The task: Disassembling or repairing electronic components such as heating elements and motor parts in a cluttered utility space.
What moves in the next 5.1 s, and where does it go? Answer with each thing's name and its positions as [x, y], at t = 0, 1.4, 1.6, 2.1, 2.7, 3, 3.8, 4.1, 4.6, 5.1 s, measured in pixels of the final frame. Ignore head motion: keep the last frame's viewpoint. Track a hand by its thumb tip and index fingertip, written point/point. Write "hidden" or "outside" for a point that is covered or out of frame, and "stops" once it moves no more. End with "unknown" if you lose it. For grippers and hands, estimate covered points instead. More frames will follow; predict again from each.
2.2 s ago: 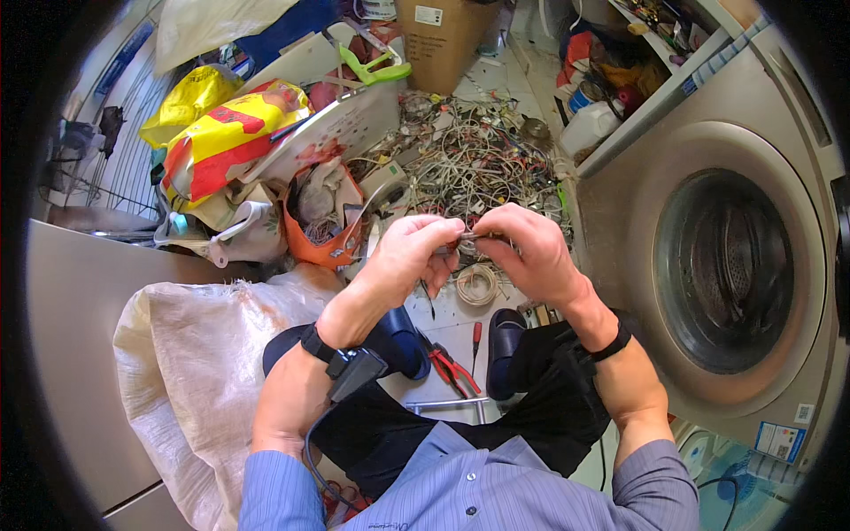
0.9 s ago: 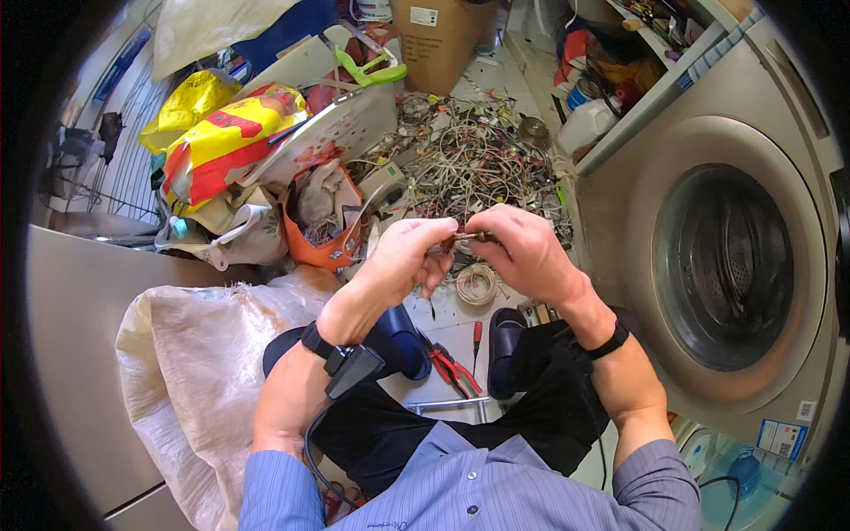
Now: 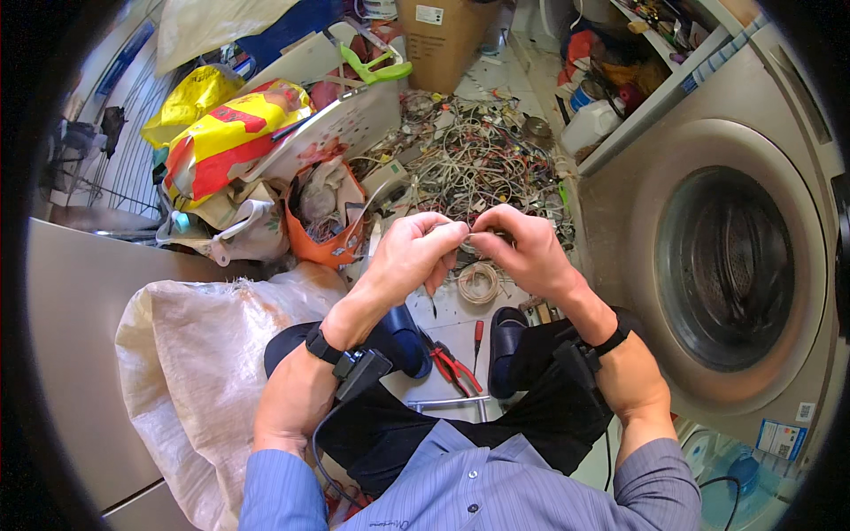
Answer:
small motor rotor with metal shaft: [458, 239] [457, 231] [464, 238] [463, 241] [459, 234] [464, 246] [468, 249] [460, 235] [462, 239] [466, 255]
left hand: [458, 222]/[456, 239] [463, 230]/[457, 205] [461, 220]/[470, 238] [471, 248]/[464, 219] [467, 244]/[466, 232] [464, 238]/[469, 248] [462, 234]/[471, 254] [461, 242]/[462, 211] [470, 250]/[468, 242] [462, 251]/[470, 263]
right hand: [480, 236]/[479, 225] [487, 213]/[481, 235] [491, 236]/[489, 210] [488, 223]/[485, 234] [479, 247]/[479, 220] [494, 239]/[492, 221] [492, 243]/[491, 211] [493, 216]/[483, 239] [493, 237]/[487, 221] [489, 246]/[492, 220]

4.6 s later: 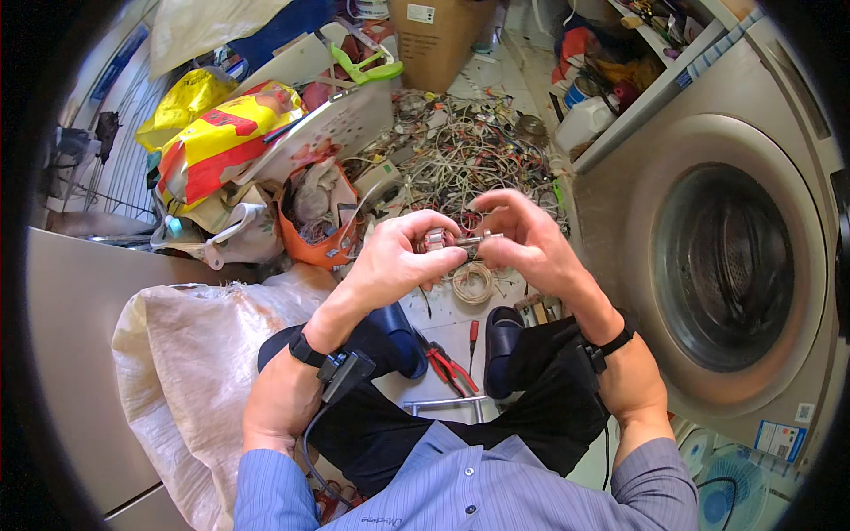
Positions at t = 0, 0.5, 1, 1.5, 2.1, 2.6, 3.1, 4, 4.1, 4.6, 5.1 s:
left hand: [459, 251]/[458, 243] [451, 252]/[460, 264] [453, 252]/[450, 223] [462, 255]/[470, 239] [456, 256]/[458, 218] [454, 258]/[447, 221] [453, 243]/[457, 263] [454, 240]/[456, 224] [445, 228]/[460, 249] [448, 214]/[465, 234] [446, 209]/[464, 228]
right hand: [483, 238]/[477, 221] [479, 247]/[481, 221] [482, 241]/[479, 232] [472, 273]/[473, 227] [490, 214]/[473, 237] [485, 209]/[466, 242] [475, 251]/[474, 236] [478, 240]/[475, 227] [479, 243]/[475, 227] [481, 237]/[479, 224] [485, 231]/[483, 221]

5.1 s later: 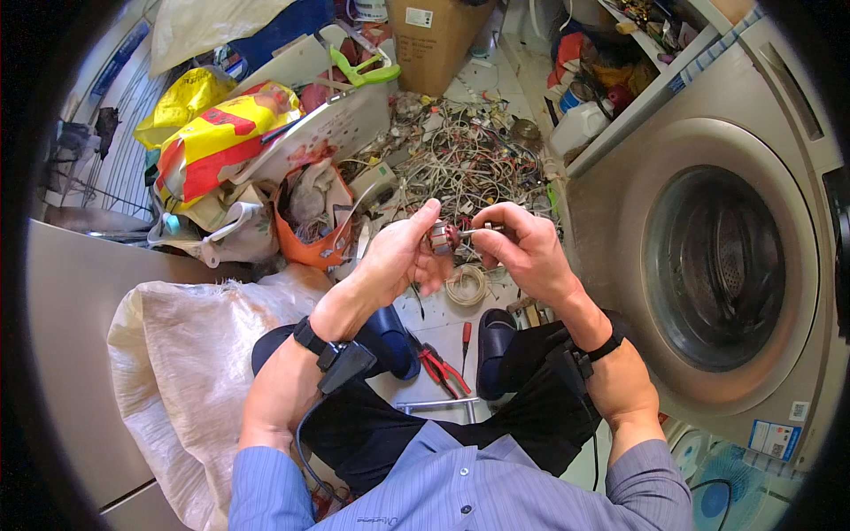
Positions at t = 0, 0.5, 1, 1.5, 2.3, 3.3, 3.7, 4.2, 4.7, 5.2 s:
small motor rotor with metal shaft: [456, 236] [457, 242] [454, 250] [459, 253] [457, 248] [456, 243] [456, 244] [458, 246] [448, 250] [439, 250]
left hand: [439, 208]/[458, 227] [450, 220]/[459, 228] [450, 234]/[452, 247] [456, 247]/[456, 255] [458, 243]/[461, 246] [456, 242]/[456, 246] [456, 241]/[456, 245] [457, 243]/[459, 243] [464, 255]/[463, 247] [449, 263]/[443, 219]
right hand: [478, 231]/[476, 221] [474, 241]/[473, 227] [455, 264]/[468, 241] [459, 261]/[469, 236] [460, 259]/[474, 236] [469, 265]/[473, 245] [468, 263]/[473, 243] [466, 258]/[474, 239] [470, 248]/[467, 248] [462, 257]/[449, 232]

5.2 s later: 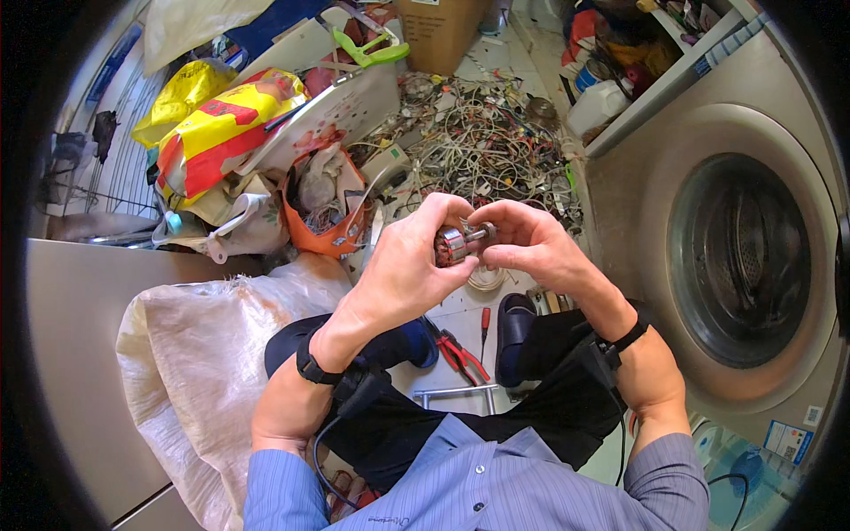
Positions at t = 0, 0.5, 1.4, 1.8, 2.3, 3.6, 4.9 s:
small motor rotor with metal shaft: [461, 240] [456, 240] [471, 256] [471, 250] [464, 245] hidden [367, 188]
large combination pliers with red and black handles: [456, 350] [456, 350] [456, 350] [456, 350] [456, 350] [458, 350] [384, 296]
left hand: [472, 255]/[466, 208] [470, 259]/[468, 221] [477, 274]/[497, 227] [478, 267]/[493, 218] [468, 259]/[480, 205] [388, 179]/[393, 171] [370, 161]/[380, 160]
right hand: [486, 248]/[471, 221] [482, 250]/[474, 231] [489, 265]/[494, 251] [487, 258]/[493, 245] [482, 258]/[487, 245] [463, 343]/[468, 337] [456, 277]/[412, 276]

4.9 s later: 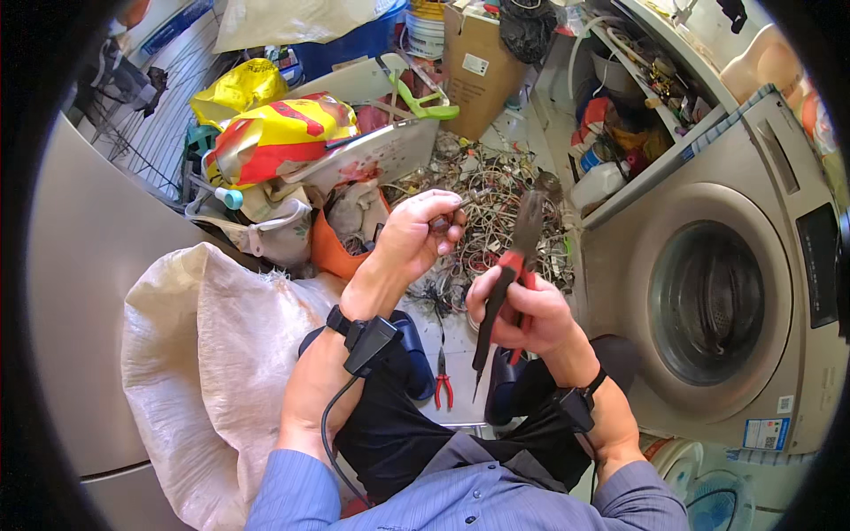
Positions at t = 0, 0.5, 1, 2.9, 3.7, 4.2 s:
small motor rotor with metal shaft: [445, 215] [459, 220] [461, 227] [469, 233] [473, 238] [477, 248]
large combination pliers with red and black handles: [514, 265] [531, 236] [524, 242] [512, 255] [516, 250] [526, 254]
left hand: [454, 194]/[459, 196] [470, 218]/[469, 212] [476, 232]/[476, 226] [486, 229]/[480, 222] [495, 240]/[470, 221] [495, 256]/[487, 257]
right hand: [524, 281]/[487, 280] [530, 248]/[539, 223] [534, 256]/[541, 227] [509, 273]/[510, 267] [511, 266]/[517, 257] [518, 268]/[525, 258]

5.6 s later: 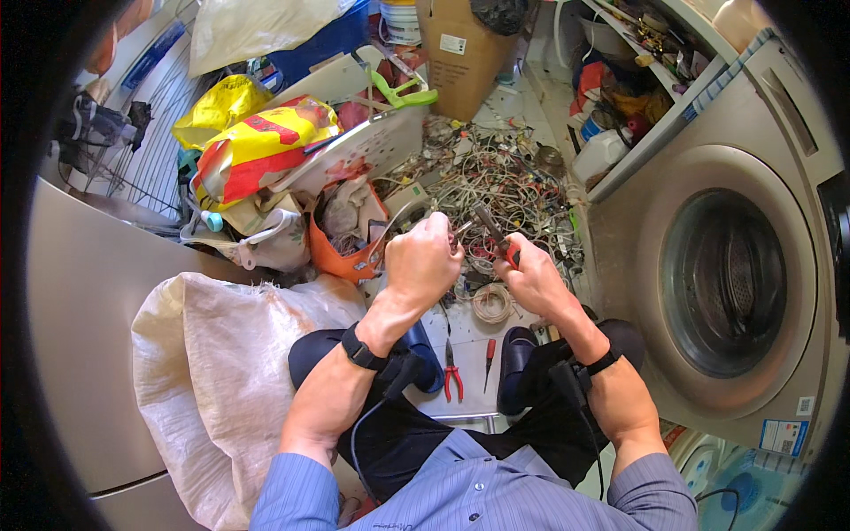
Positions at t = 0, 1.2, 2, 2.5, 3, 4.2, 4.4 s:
small motor rotor with metal shaft: [453, 238] [461, 251] [459, 265] [461, 269] [459, 271] [467, 267] [465, 266]
large combination pliers with red and black handles: [499, 239] [506, 252] [507, 257] [508, 261] [502, 263] [515, 261] [511, 257]
left hand: [456, 236]/[444, 231] [465, 258]/[455, 248] [472, 284]/[466, 285] [479, 285]/[470, 280] [475, 291]/[472, 283] [483, 276]/[475, 271] [476, 276]/[469, 272]
right hand: [500, 258]/[503, 249] [501, 262]/[506, 253] [504, 262]/[507, 251] [504, 266]/[507, 254] [503, 271]/[505, 260] [524, 266]/[524, 255] [521, 265]/[519, 254]

